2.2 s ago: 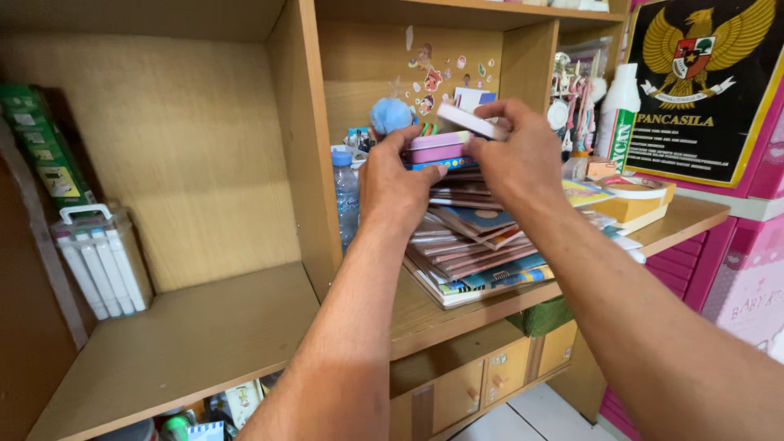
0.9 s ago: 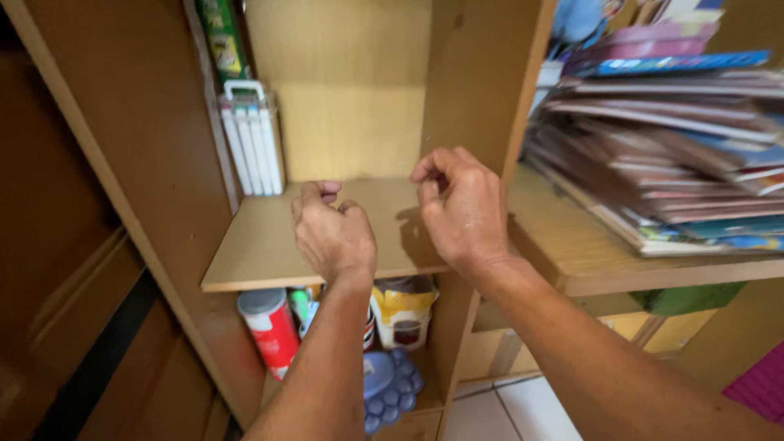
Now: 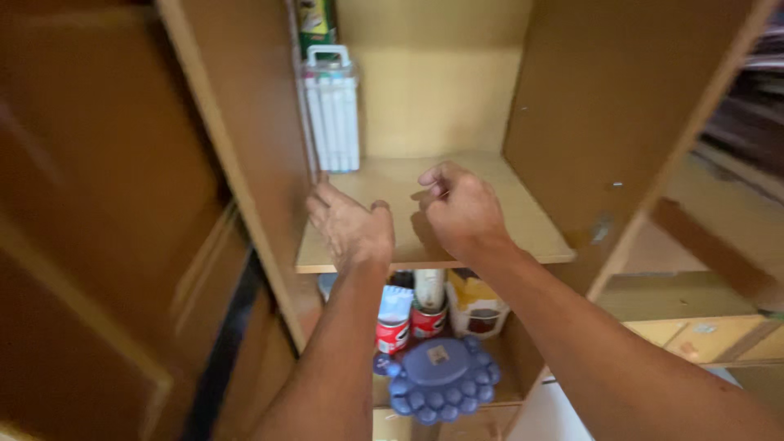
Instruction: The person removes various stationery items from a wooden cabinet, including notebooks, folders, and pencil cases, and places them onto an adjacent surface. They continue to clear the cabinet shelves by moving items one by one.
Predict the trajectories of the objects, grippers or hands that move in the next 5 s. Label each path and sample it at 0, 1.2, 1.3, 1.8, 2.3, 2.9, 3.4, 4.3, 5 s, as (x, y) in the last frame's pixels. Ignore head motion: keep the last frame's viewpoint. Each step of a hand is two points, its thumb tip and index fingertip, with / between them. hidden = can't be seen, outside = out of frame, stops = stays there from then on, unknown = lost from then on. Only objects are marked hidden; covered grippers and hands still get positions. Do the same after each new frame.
clear plastic marker case: (332, 116) (332, 116) (332, 116) (332, 116) (340, 129) (344, 142) (360, 153) (409, 172) (577, 225)
Yamata ruler in red and white sleeve: (301, 98) (301, 98) (318, 112) (314, 97) (308, 95) (306, 96) (312, 59) (370, 100) (542, 170)
green pencil box: (315, 22) (315, 22) (315, 22) (315, 22) (315, 22) (336, 62) (347, 34) (448, 140) hidden
left hand: (378, 206)/(319, 179) (363, 206)/(321, 165) (362, 206)/(322, 167) (362, 207)/(318, 163) (357, 206)/(313, 161) (374, 194)/(313, 157) (384, 199)/(333, 167) (392, 214)/(383, 188) (499, 243)/(500, 232)
right hand: (428, 198)/(428, 182) (360, 174)/(377, 153) (357, 174)/(377, 156) (355, 180)/(350, 159) (359, 180)/(358, 158) (382, 189)/(362, 177) (355, 81)/(369, 65) (393, 230)/(436, 186) (533, 287)/(530, 200)

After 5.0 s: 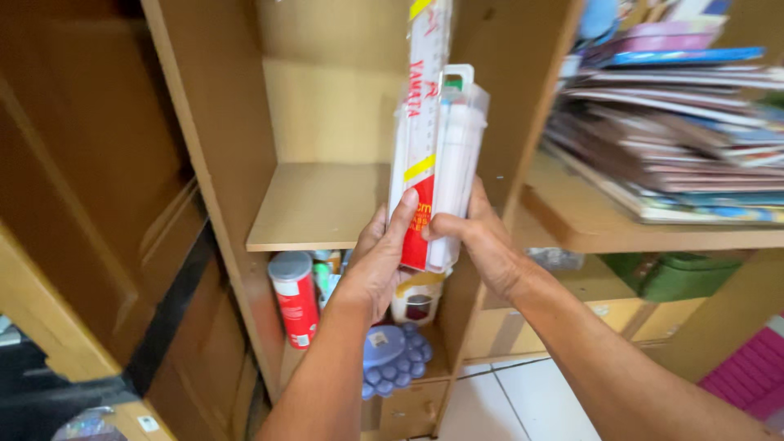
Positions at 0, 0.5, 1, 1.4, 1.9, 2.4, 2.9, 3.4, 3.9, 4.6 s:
clear plastic marker case: (451, 172) (654, 158) outside outside outside outside outside outside outside outside
Yamata ruler in red and white sleeve: (423, 129) (628, 91) outside outside outside outside outside hidden hidden hidden
left hand: (407, 196)/(420, 200) (584, 154)/(618, 180) outside outside (626, 92)/(583, 90) (747, 62)/(706, 36) outside outside outside outside
right hand: (429, 226)/(436, 169) (618, 215)/(619, 149) outside outside outside outside outside outside outside outside

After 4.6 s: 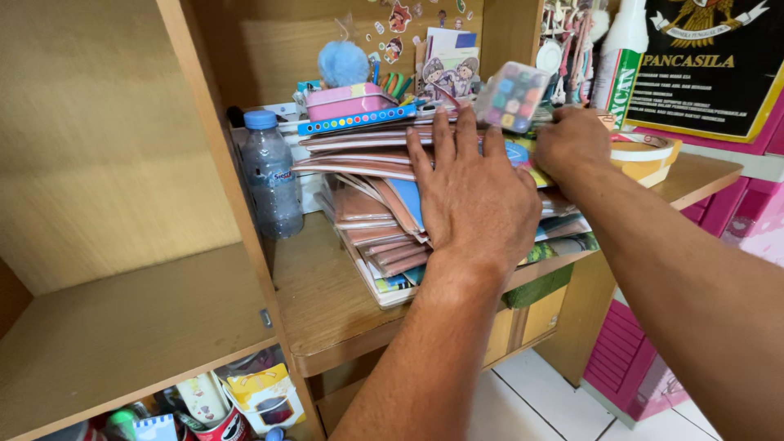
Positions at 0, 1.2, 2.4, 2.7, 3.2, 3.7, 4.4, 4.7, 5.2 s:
pink tin and flat blue box: (350, 107) (350, 107) (409, 109) (387, 80) (273, 76) (294, 100) (300, 105) stops
left hand: (518, 170)/(486, 126) (384, 125)/(292, 107) (392, 128)/(379, 100) (382, 126)/(342, 103) (345, 186)/(290, 154) (345, 180)/(293, 150) (424, 217)/(328, 187) (460, 282)/(349, 167) (447, 249)/(346, 164)
right hand: (548, 125)/(555, 112) (446, 121)/(443, 86) (429, 131)/(430, 78) (408, 105)/(430, 48) (299, 100)/(290, 50) (343, 103)/(350, 75) (645, 182)/(657, 181) (598, 229)/(585, 222) (596, 227)/(581, 229)

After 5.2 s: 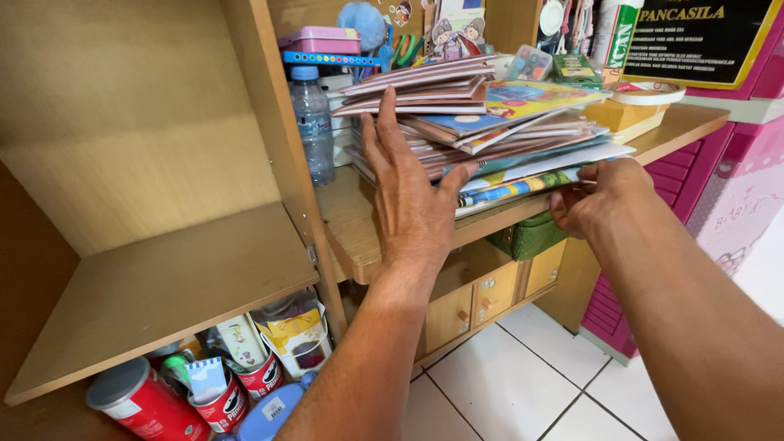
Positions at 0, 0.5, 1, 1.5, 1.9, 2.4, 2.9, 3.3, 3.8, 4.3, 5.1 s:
spiral Scenery sketchbook: (502, 202) (502, 202) (502, 202) (502, 202) (497, 200) (489, 196) (519, 191) (534, 185) (578, 179) (674, 201) outside
left hand: (470, 168)/(384, 89) (486, 185)/(392, 95) (498, 176)/(438, 86) (464, 157)/(374, 92) (466, 174)/(370, 92) (560, 162)/(611, 99) (556, 144)/(591, 121) (547, 153)/(541, 162) (559, 153)/(552, 151) (543, 149)/(566, 149) (544, 186)/(545, 181)
right hand: (598, 159)/(584, 162) (597, 159)/(586, 155) (597, 155)/(593, 160) (580, 154)/(585, 147) (591, 156)/(591, 150) (596, 159)/(597, 151) (620, 152)/(608, 165) (636, 162)/(629, 183) (583, 166)/(586, 165) (668, 180)/(661, 179) outside/(772, 215)

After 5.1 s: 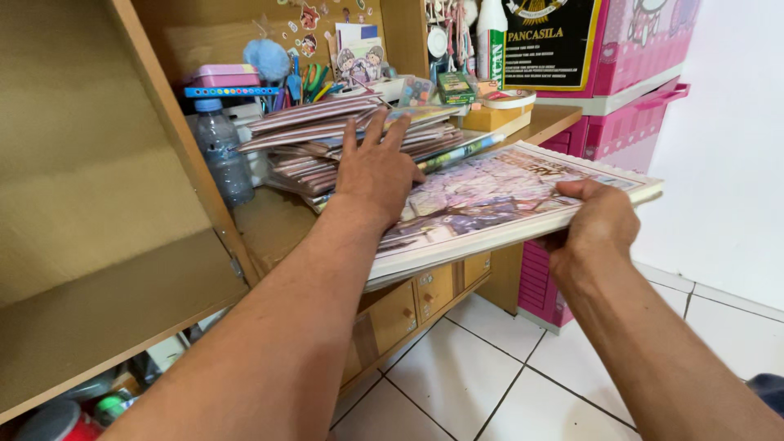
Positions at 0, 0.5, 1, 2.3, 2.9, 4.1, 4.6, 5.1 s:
spiral Scenery sketchbook: (490, 202) (565, 211) (434, 252) (43, 261) (36, 239) (45, 236) (90, 226) (93, 205)
pale blue cartoon drawing book: hidden hidden hidden (111, 266) (35, 236) (118, 213) (124, 212) (137, 182)
stack of notebooks: (361, 145) (285, 168) stops
left hand: (416, 182)/(419, 178) (367, 161)/(372, 176) (271, 209)/(327, 245) outside outside (77, 279)/outside (126, 290)/(44, 241) (128, 282)/(62, 243)
right hand: (573, 187)/(569, 183) (729, 185)/(675, 158) (562, 146)/(516, 123) outside outside (131, 249)/(131, 226) (170, 271)/(180, 263) (184, 239)/(177, 188)

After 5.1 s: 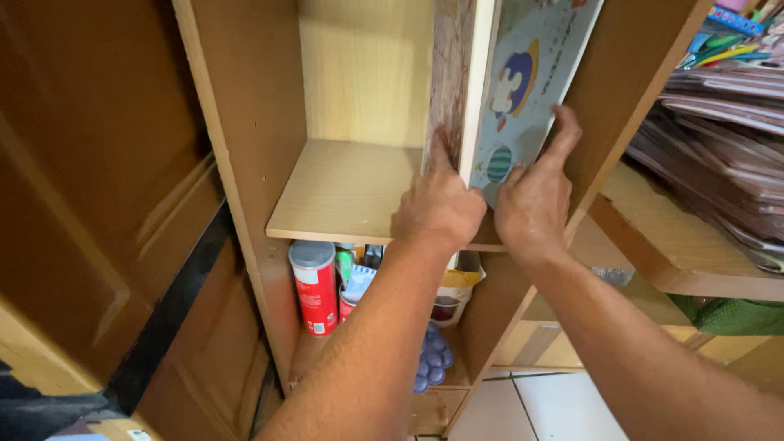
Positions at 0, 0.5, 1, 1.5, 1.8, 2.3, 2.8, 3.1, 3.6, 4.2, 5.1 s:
spiral Scenery sketchbook: (459, 98) (418, 115) (373, 118) (456, 112) (521, 109) (517, 113) (509, 102) (510, 90) (517, 73) (510, 65) (529, 79)
pale blue cartoon drawing book: (524, 92) (502, 111) (422, 119) (479, 113) (559, 100) (562, 106) (554, 90) (555, 77) (553, 80) (531, 110) (561, 88)
left hand: (470, 193)/(432, 125) (452, 188)/(422, 161) (434, 187)/(429, 177) (496, 203)/(470, 152) (518, 191)/(496, 109) (513, 207)/(500, 119) (506, 162)/(494, 128) (484, 154)/(504, 142) (475, 196)/(482, 130) (478, 176)/(500, 94) (506, 174)/(518, 101)
right hand: (525, 172)/(557, 115) (505, 189)/(512, 170) (444, 200)/(452, 166) (480, 215)/(483, 202) (505, 204)/(516, 183) (509, 240)/(531, 188) (512, 190)/(526, 146) (510, 156)/(531, 134) outside outside (496, 213)/(510, 183)

